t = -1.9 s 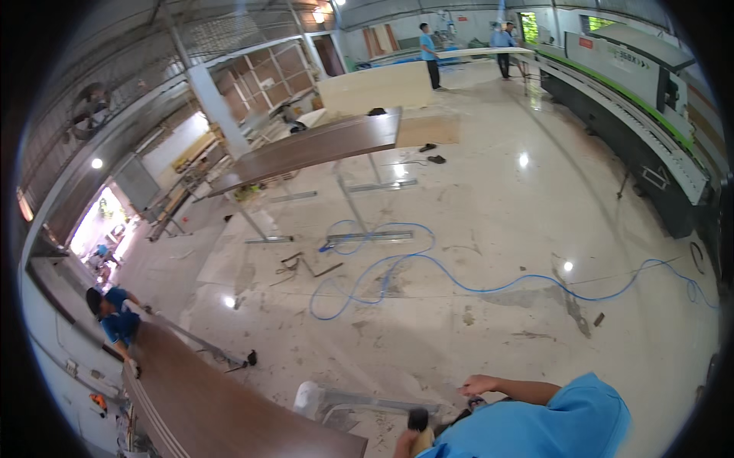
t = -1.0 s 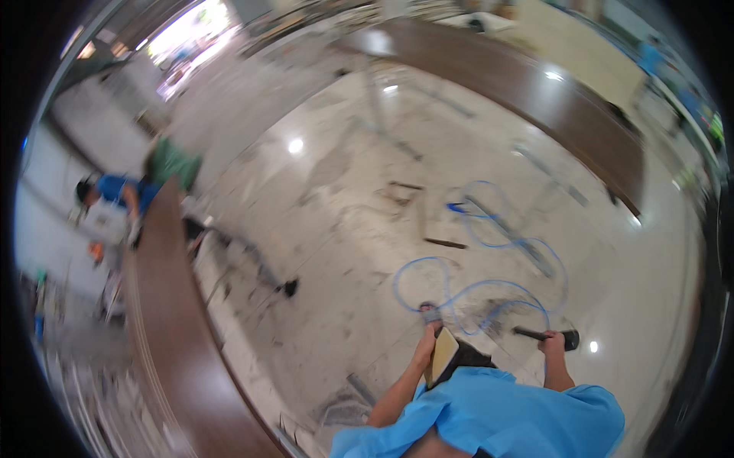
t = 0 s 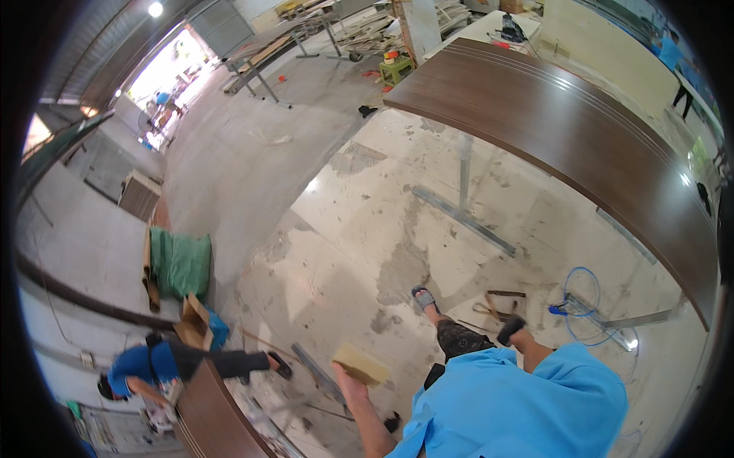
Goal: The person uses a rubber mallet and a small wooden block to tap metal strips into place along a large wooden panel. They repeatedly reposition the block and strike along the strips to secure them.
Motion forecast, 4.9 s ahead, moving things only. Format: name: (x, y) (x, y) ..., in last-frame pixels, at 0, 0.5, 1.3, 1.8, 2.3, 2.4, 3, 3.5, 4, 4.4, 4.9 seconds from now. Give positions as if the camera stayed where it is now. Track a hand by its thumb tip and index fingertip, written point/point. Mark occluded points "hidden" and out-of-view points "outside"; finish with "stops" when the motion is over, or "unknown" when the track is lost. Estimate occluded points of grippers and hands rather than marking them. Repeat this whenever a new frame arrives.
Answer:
black rubber mallet: (512, 331) (411, 218) (324, 150) (265, 113) (248, 99) (237, 89) (229, 55) (238, 47) stops
small tan wooden block: (362, 365) (322, 278) (243, 167) (226, 137) (217, 124) (216, 123) (210, 100) (214, 76) (222, 64) stops
left hand: (332, 363)/(344, 353) (313, 263)/(319, 269) (262, 162)/(265, 171) (224, 135)/(228, 139) (216, 121)/(218, 126) (215, 121)/(218, 124) (209, 99)/(210, 102) (215, 75)/(213, 78) (222, 65)/(220, 64) stops
right hand: (508, 341)/(511, 335) (411, 227)/(416, 233) (318, 156)/(321, 157) (264, 117)/(266, 117) (246, 102)/(248, 102) (235, 91)/(236, 91) (228, 58)/(229, 58) (237, 50)/(238, 50) stops

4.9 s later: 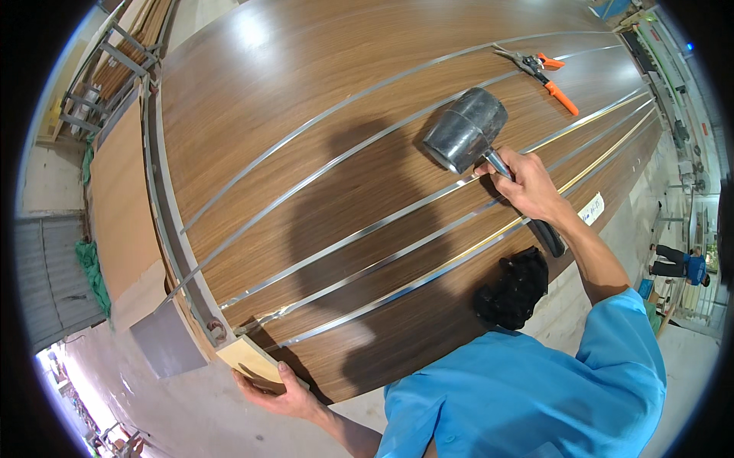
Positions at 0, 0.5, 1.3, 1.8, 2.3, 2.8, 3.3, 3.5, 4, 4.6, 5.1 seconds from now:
black rubber mallet: (485, 149) (494, 152) (383, 152) (271, 228) (217, 219) (179, 290) (237, 262) (223, 204) (252, 249) (233, 322) (264, 294)
small tan wooden block: (259, 365) (247, 354) (264, 300) (258, 313) (262, 305) (262, 305) (266, 309) (275, 311) (292, 332) stops
left hand: (277, 362)/(234, 374) (281, 353)/(232, 365) (302, 303)/(257, 304) (298, 320)/(259, 318) (301, 311)/(264, 310) (302, 312)/(264, 311) (305, 313)/(265, 313) (319, 314)/(272, 315) (335, 338)/(287, 339) (327, 332)/(284, 334) (334, 334)/(288, 334)
right hand: (500, 176)/(488, 170) (508, 180)/(506, 177) (401, 192)/(395, 190) (300, 254)/(301, 249) (257, 263)/(230, 216) (211, 311)/(197, 298) (278, 266)/(247, 251) (270, 234)/(240, 208) (293, 270)/(266, 239) (267, 327)/(232, 304) (312, 305)/(281, 284)

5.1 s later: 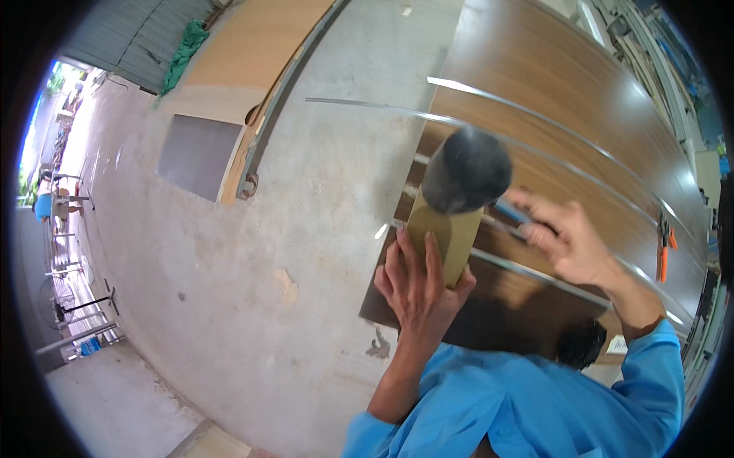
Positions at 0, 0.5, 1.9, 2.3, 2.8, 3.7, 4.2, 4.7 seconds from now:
black rubber mallet: (484, 189) (556, 151) (566, 151) (557, 179) (554, 179) (558, 187) (669, 123) (490, 207)
small tan wooden block: (443, 236) (451, 238) (479, 266) (479, 266) (479, 266) (481, 264) (426, 217) (430, 224)
left hand: (457, 274)/(430, 239) (464, 276)/(441, 245) (425, 245)/(391, 224) (400, 184)/(399, 186) (394, 192)/(391, 194) (470, 300)/(450, 270) (436, 253)/(409, 224) (440, 258)/(419, 229)
right hand: (525, 232)/(511, 196) (575, 204)/(567, 160) (576, 193)/(569, 162) (567, 223)/(561, 190) (564, 226)/(559, 194) (567, 237)/(565, 200) (654, 206)/(651, 136) (537, 238)/(517, 208)

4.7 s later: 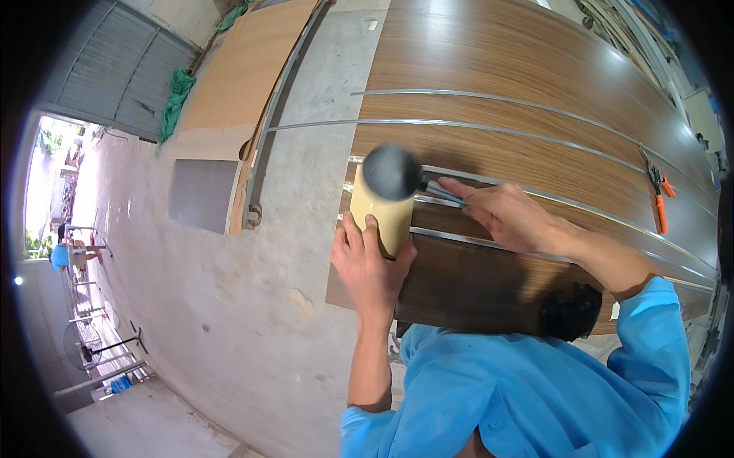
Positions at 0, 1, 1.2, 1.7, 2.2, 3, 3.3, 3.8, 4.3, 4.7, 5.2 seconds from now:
black rubber mallet: (413, 182) (445, 150) (485, 141) (471, 28) (383, 78) (511, 73) (473, 150) (482, 198) (501, 189) (589, 127) (634, 107)
small tan wooden block: (380, 212) (412, 224) (430, 225) (362, 218) (370, 220) (420, 226) (414, 221) (442, 226) (469, 230) (496, 236) (435, 217)
left hand: (400, 243)/(370, 218) (436, 259)/(409, 234) (448, 263)/(422, 238) (385, 248)/(354, 232) (396, 252)/(366, 232) (440, 263)/(409, 235) (435, 257)/(403, 231) (464, 257)/(437, 230) (488, 257)/(463, 232) (507, 274)/(486, 246) (452, 252)/(423, 227)
right hand: (469, 201)/(441, 177) (508, 204)/(486, 170) (519, 210)/(496, 166) (541, 137)/(512, 70) (481, 163)/(445, 127) (550, 154)/(531, 102) (516, 204)/(494, 156) (531, 227)/(512, 188) (545, 222)/(531, 184) (588, 218)/(586, 166) (635, 207)/(635, 153)

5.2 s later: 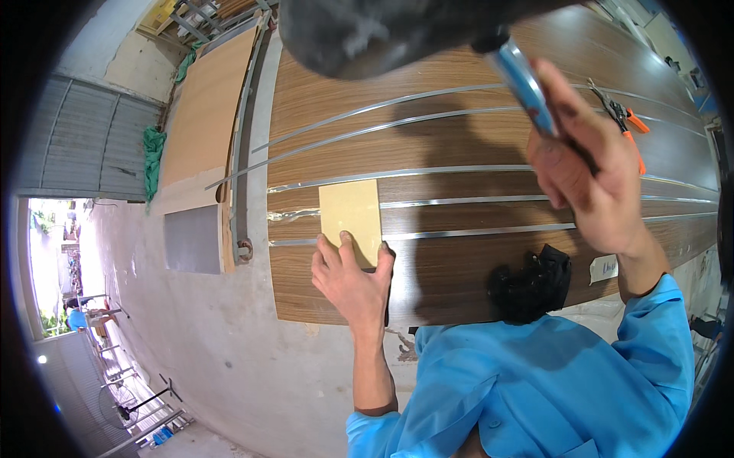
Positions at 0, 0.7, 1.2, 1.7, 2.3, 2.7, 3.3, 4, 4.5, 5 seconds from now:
black rubber mallet: (470, 29) (436, 181) (470, 166) (489, 163) (521, 173) (623, 136) (557, 204) (593, 143) (495, 41) (363, 137)
small tan wooden block: (351, 222) (417, 222) (441, 218) (469, 218) (460, 218) (490, 220) (506, 220) (415, 220) (354, 185) (363, 192)
left hand: (381, 250)/(344, 235) (444, 246)/(409, 226) (466, 249)/(437, 227) (488, 254)/(458, 230) (483, 257)/(450, 230) (511, 264)/(483, 230) (521, 265)/(501, 230) (448, 239)/(407, 221) (385, 209)/(354, 190) (396, 218)/(359, 205)
right hand: (529, 153)/(498, 84) (489, 194)/(457, 162) (519, 210)/(497, 174) (535, 210)/(515, 177) (553, 217)/(547, 193) (594, 208)/(587, 206) (576, 229)/(585, 233) (608, 176)/(613, 184) (539, 104)/(539, 122) (404, 153)/(423, 151)

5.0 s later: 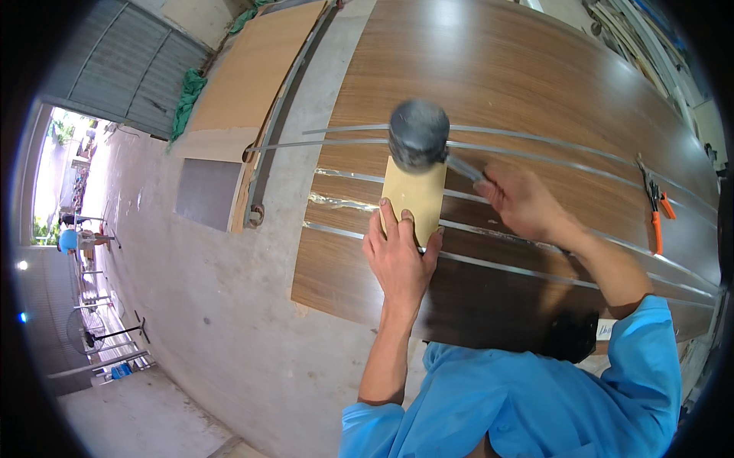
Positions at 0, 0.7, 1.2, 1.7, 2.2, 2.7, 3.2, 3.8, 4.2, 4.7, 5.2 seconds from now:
black rubber mallet: (437, 151) (479, 97) (494, 32) (379, 172) (404, 166) (436, 171) (485, 140) (517, 119) stops
small tan wooden block: (413, 200) (350, 187) (338, 192) (346, 200) (367, 204) (395, 207) (416, 215) stops
left hand: (435, 234)/(405, 212) (370, 219)/(341, 200) (358, 225)/(335, 201) (374, 235)/(349, 209) (390, 239)/(366, 211) (417, 246)/(396, 217) (351, 215)/(326, 204) (338, 168)/(329, 177) (309, 171)/(321, 176) (328, 171)/(328, 169) (329, 172)/(334, 173)
right hand: (471, 179)/(487, 182) (511, 144)/(521, 169) (505, 60)/(479, 76) (418, 174)/(437, 180) (443, 186)/(457, 185) (472, 187)/(495, 193) (513, 169)/(524, 190) (534, 196)/(536, 185) (532, 212)/(534, 209) (528, 211)/(531, 208) (525, 221)/(522, 211)

